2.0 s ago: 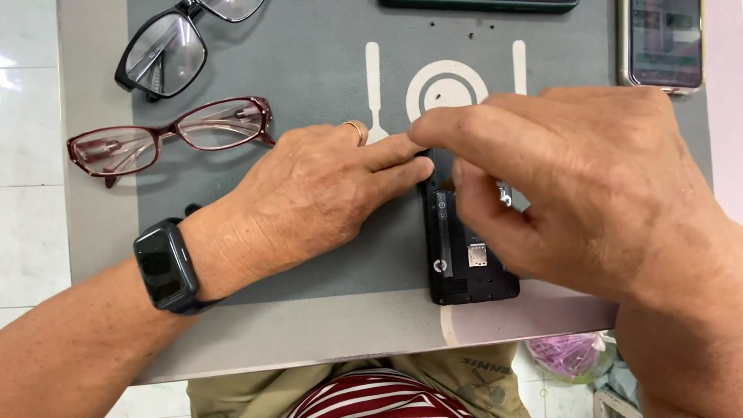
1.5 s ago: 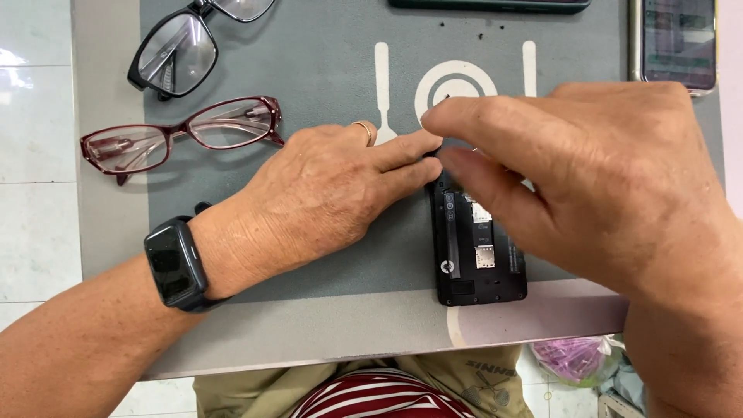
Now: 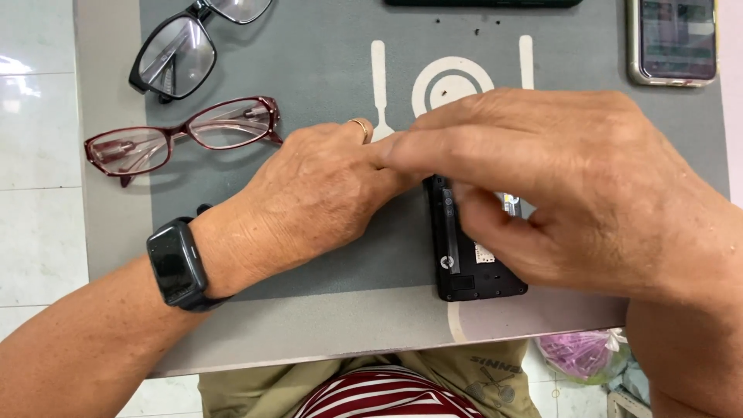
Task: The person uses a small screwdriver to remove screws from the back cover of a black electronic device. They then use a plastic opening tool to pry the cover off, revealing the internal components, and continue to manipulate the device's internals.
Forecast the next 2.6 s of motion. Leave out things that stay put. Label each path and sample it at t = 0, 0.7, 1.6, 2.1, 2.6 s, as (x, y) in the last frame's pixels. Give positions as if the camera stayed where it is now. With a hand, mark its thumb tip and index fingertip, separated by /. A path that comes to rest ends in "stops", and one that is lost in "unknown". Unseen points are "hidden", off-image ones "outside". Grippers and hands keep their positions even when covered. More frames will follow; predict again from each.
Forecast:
left hand: (362, 168)/(397, 181) (361, 157)/(435, 150) (369, 159)/(422, 155) (363, 156)/(415, 155) (362, 162)/(418, 161)
right hand: (485, 163)/(386, 161) (473, 165)/(408, 166) unknown

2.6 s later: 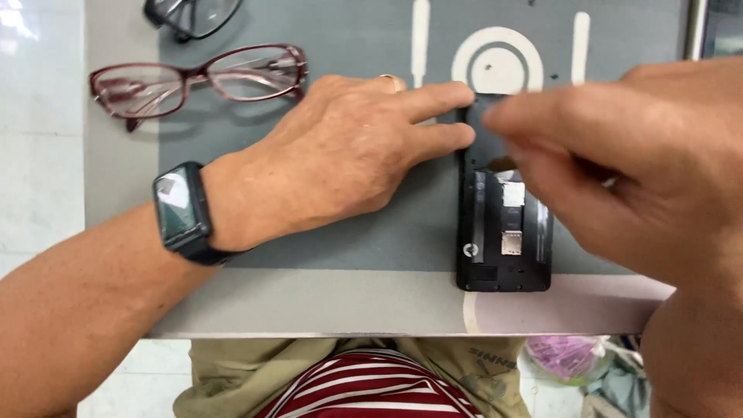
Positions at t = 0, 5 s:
left hand: (392, 134)/(454, 139) (400, 126)/(484, 129)

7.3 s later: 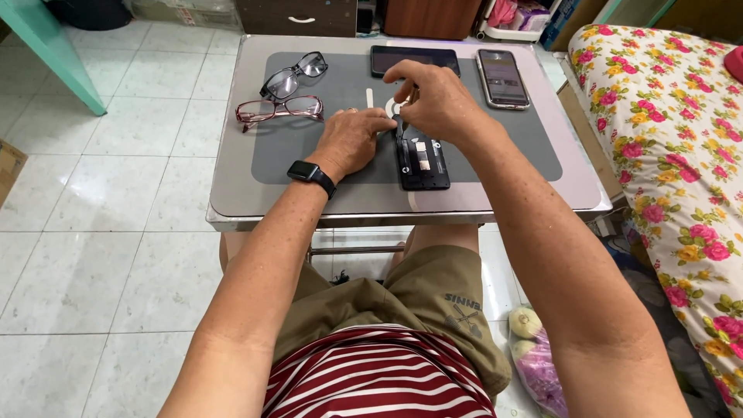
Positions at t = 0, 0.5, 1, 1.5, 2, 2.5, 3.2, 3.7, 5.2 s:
right hand: (412, 108)/(386, 85) (413, 103)/(390, 80) (410, 102)/(391, 73) (402, 98)/(386, 81) (402, 105)/(391, 79) (408, 99)/(395, 80) (405, 89)/(401, 86) (410, 102)/(394, 75) (404, 100)/(406, 78)

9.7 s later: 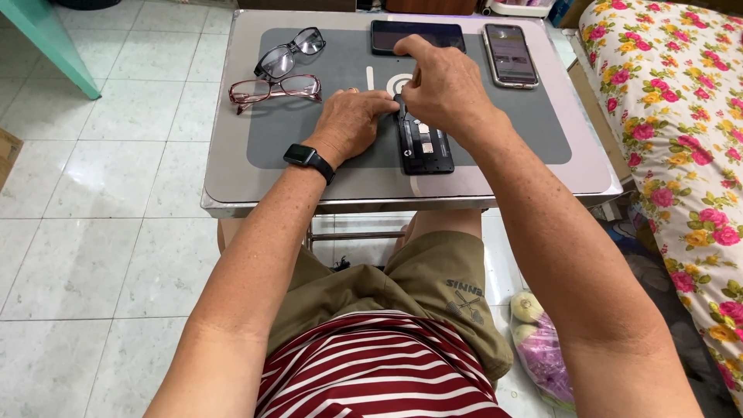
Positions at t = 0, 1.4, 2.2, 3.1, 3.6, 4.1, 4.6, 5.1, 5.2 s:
right hand: (420, 84)/(399, 52) (411, 79)/(405, 52) (415, 85)/(383, 45) (404, 78)/(398, 56) (417, 81)/(400, 57) (404, 83)/(400, 57) (409, 78)/(406, 57) (418, 82)/(403, 50) (417, 83)/(398, 51)

